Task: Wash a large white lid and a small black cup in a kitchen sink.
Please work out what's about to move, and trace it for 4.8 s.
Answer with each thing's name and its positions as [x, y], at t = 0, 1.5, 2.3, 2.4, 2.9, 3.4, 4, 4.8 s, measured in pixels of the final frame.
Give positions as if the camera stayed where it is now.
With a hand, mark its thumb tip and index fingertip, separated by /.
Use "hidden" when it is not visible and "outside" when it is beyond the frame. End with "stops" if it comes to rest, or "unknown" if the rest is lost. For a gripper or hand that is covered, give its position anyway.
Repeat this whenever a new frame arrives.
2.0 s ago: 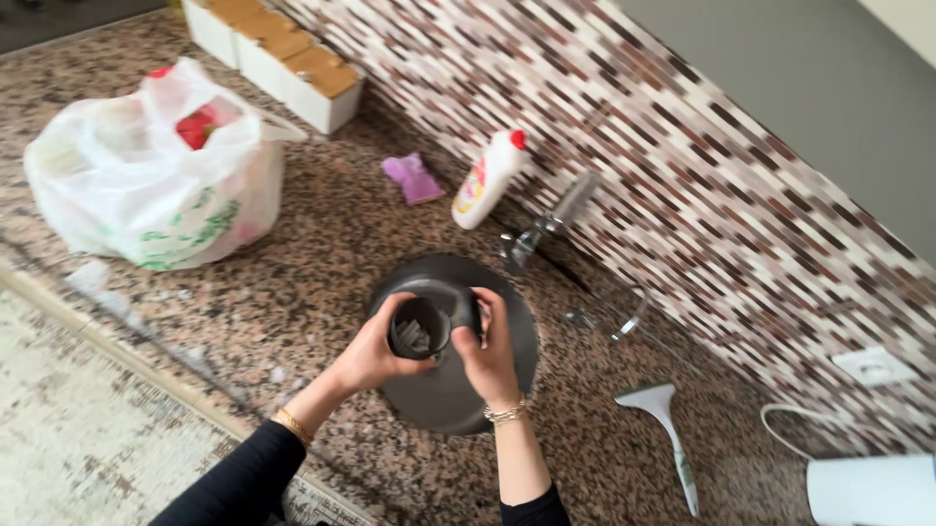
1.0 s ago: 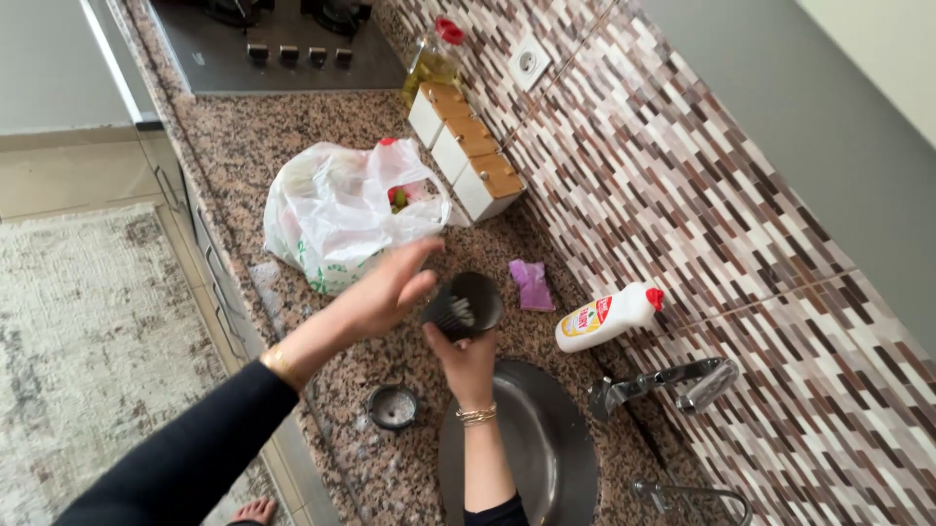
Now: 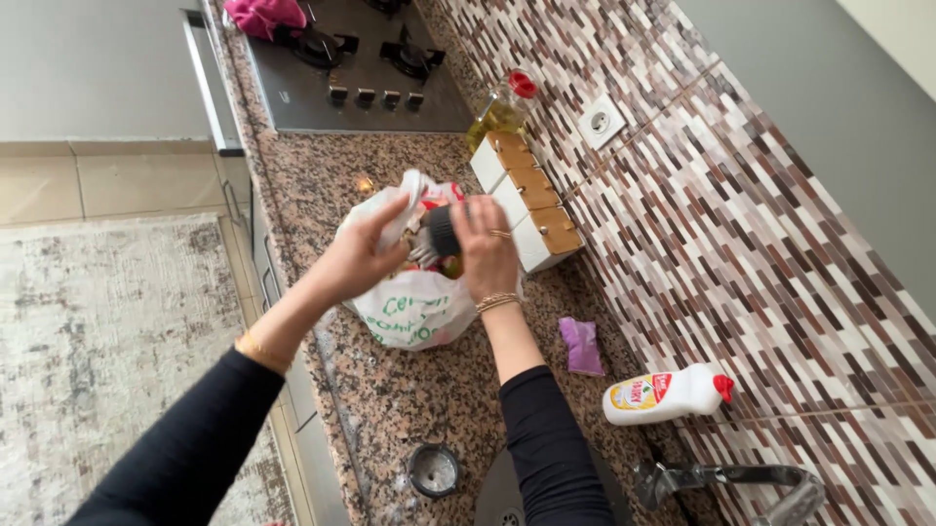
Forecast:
small black ribbed cup: [443, 231] [574, 379] [556, 471] [559, 482] [566, 474] [566, 475] [560, 468] [556, 480]
white plastic bag with green print: [409, 275] [442, 271] stops
left hand: [404, 247]/[409, 191] [461, 407]/[474, 380] [545, 512]/[552, 442] [542, 512]/[563, 452] [553, 505]/[569, 448] [549, 502]/[576, 451] [542, 496]/[567, 444] [572, 470]/[566, 459]
right hand: [467, 235]/[458, 203] [546, 386]/[587, 370] [576, 476]/[547, 466] [586, 485]/[549, 470] [563, 466]/[577, 458] [582, 451]/[577, 446] [583, 453]/[574, 457] [614, 450]/[603, 446]

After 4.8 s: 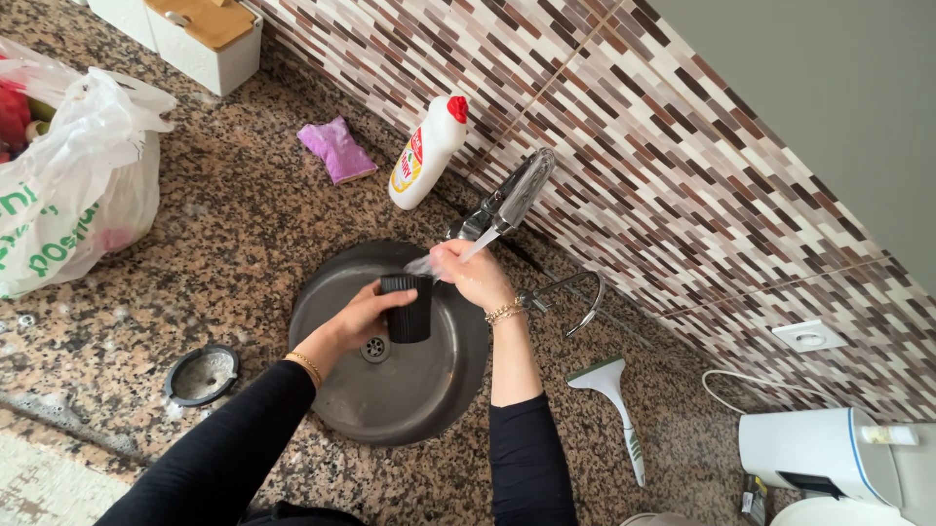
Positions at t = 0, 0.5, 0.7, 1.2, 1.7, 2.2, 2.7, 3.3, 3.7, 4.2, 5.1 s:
small black ribbed cup: [407, 308] [420, 307] [421, 271] [410, 266] [415, 283] [397, 301] [379, 319] [403, 306] [378, 320] [404, 309] [433, 317]
left hand: [411, 292]/[410, 285] [429, 278]/[428, 299] [436, 301]/[423, 253] [406, 295]/[417, 243] [407, 289]/[425, 252] [397, 292]/[421, 257] [374, 342]/[407, 299] [386, 319]/[416, 284] [363, 340]/[408, 302] [397, 330]/[425, 285] [428, 291]/[432, 296]
right hand: [440, 251]/[432, 253] [428, 258]/[426, 256] [419, 270]/[427, 279] [408, 291]/[419, 296] [427, 253]/[409, 263] [424, 255]/[403, 266] [387, 358]/[393, 322] [370, 339]/[366, 320] [386, 335]/[390, 334] [395, 343]/[395, 331] [436, 263]/[431, 261]

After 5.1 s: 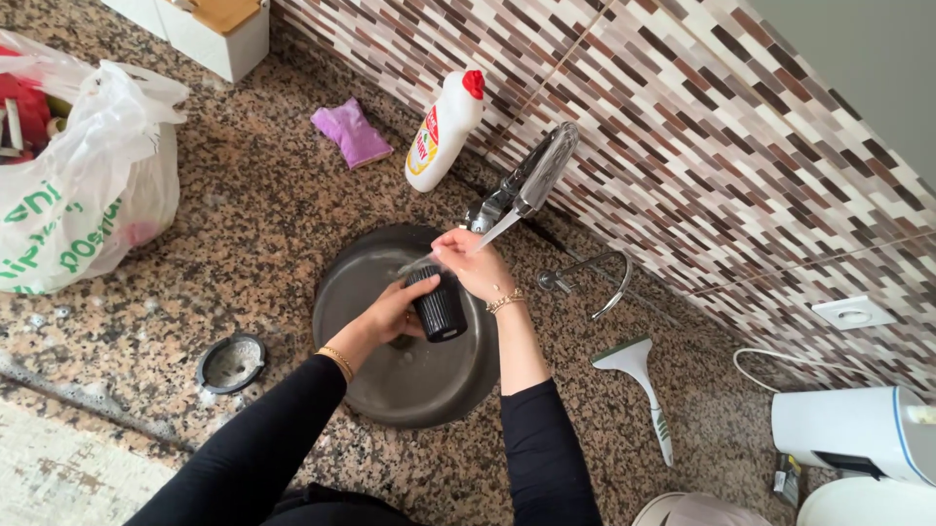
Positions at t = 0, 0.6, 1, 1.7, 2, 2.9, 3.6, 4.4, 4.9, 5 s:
small black ribbed cup: [437, 304] [461, 287] [456, 270] [423, 291] [436, 283] [464, 278] [428, 274] [412, 291] [402, 293] [401, 294]
left hand: [432, 278]/[436, 283] [475, 272]/[456, 255] [444, 301]/[465, 244] [418, 322]/[432, 266] [423, 271]/[429, 260] [461, 238]/[468, 248] [401, 255]/[421, 265] [408, 265]/[396, 269] [399, 269]/[391, 277] [393, 271]/[392, 281]
right hand: [438, 248]/[434, 247] [456, 226]/[463, 227] [479, 240]/[477, 234] [445, 273]/[418, 283] [449, 258]/[448, 267] [476, 267]/[482, 243] [408, 280]/[420, 303] [426, 326]/[421, 314] [407, 330]/[408, 319] [406, 330]/[405, 317]

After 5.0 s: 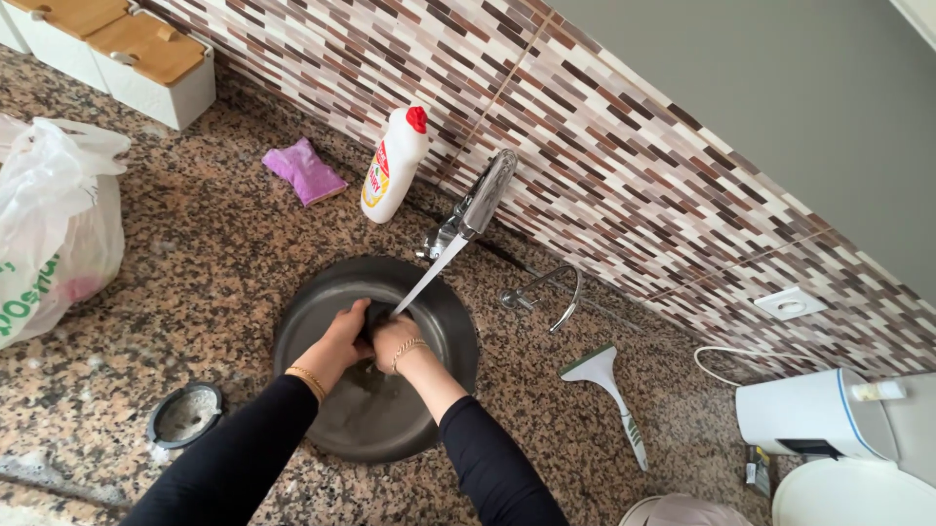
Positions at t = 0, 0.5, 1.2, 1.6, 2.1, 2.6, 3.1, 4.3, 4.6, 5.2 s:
small black ribbed cup: [376, 320] [366, 314] [383, 300] [404, 315] [380, 284] [379, 292] [399, 316] [365, 295] [307, 269] [224, 279]
small round black lid: [184, 413] [184, 413] [184, 413] [184, 413] [184, 413] [184, 413] [184, 413] [184, 413] [271, 367] [381, 309]
left hand: [367, 298]/[367, 307] [359, 297]/[351, 306] [358, 283]/[382, 291] [382, 294]/[399, 304] [384, 272]/[363, 249] [377, 310]/[359, 253] [381, 350]/[384, 293] [357, 324]/[353, 272] [297, 309]/[294, 255] [251, 302]/[223, 268]
right hand: [383, 357]/[382, 343] [372, 327]/[370, 327] [345, 314]/[387, 327] [436, 306]/[435, 301] [419, 306]/[391, 309] [418, 294]/[363, 300] [394, 339]/[413, 289] [368, 322]/[350, 328] [193, 469]/[195, 383] [368, 326]/[402, 280]

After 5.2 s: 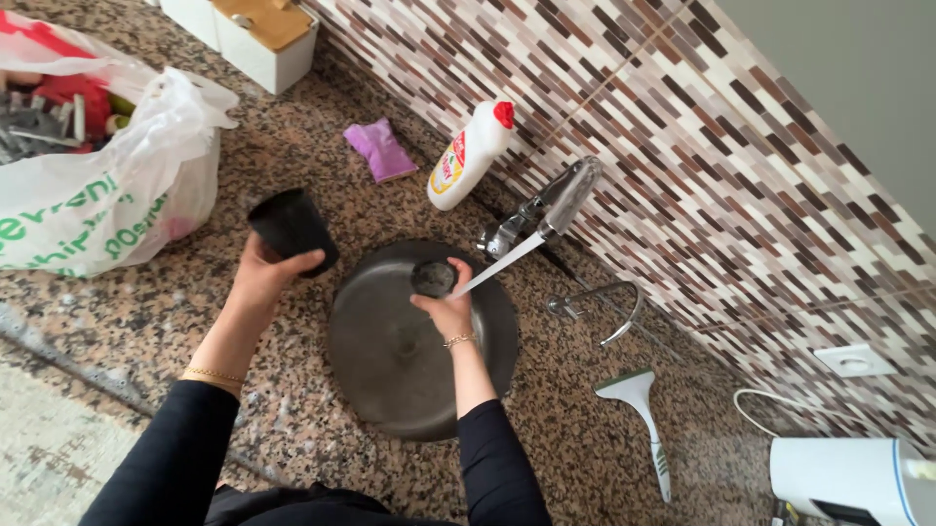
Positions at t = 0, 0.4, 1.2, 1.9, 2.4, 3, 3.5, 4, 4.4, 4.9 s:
small round black lid: [433, 279] [437, 299] [433, 298] [424, 303] [441, 294] [436, 289] [434, 290] [427, 293] [430, 282] [427, 290]
left hand: [317, 254]/[296, 219] [300, 258]/[260, 214] [417, 286]/[426, 286] [409, 278]/[416, 289] [449, 298]/[442, 293] [429, 288]/[434, 290] [417, 276]/[427, 284] [416, 267]/[427, 277] [427, 264]/[418, 265] [435, 284]/[427, 281]
right hand: [412, 298]/[449, 260] [416, 320]/[452, 278] [451, 284]/[437, 288] [434, 292]/[428, 295] [461, 288]/[450, 297] [442, 284]/[442, 287] [445, 286]/[441, 288] [429, 279]/[435, 283] [440, 279]/[439, 271] [447, 278]/[440, 281]

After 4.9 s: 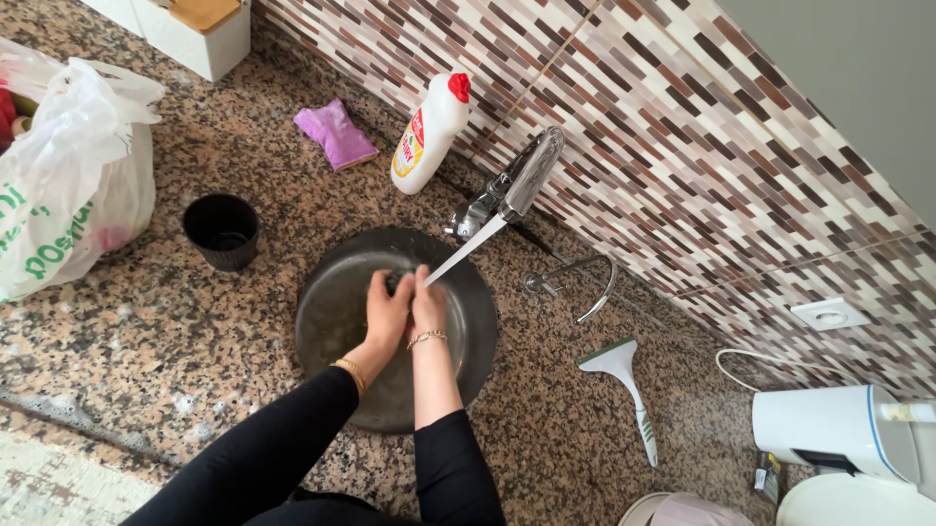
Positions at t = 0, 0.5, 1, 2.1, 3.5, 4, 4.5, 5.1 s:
small round black lid: [399, 285] [404, 283] hidden [406, 284] [429, 245] [424, 256] [434, 259] [411, 269]
left hand: [408, 276]/[400, 274] [408, 287]/[404, 272] [403, 282]/[414, 283] [379, 261]/[402, 266] [428, 241]/[433, 233] [419, 228]/[436, 240] [421, 251]/[437, 248] [402, 243]/[428, 251]
right hand: [422, 268]/[415, 272] [410, 269]/[416, 267] [421, 266]/[430, 269] [407, 275]/[408, 269] [431, 242]/[420, 236] [425, 291]/[435, 254] [441, 268]/[420, 255] [411, 297]/[419, 270]

